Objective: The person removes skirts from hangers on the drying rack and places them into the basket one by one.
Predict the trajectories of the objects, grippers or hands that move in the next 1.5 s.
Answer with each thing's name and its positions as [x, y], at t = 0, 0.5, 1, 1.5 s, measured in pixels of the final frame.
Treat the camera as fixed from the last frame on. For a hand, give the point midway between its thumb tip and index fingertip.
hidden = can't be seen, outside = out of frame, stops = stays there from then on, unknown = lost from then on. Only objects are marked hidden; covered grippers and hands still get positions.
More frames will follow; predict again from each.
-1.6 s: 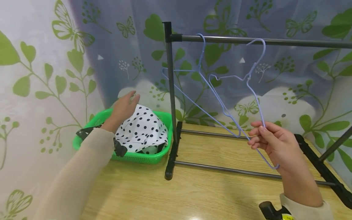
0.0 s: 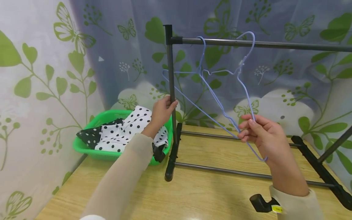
light purple wire hanger: [235, 101] [230, 100] [228, 102] hidden
right hand: [241, 119] [236, 115] [234, 115] unknown

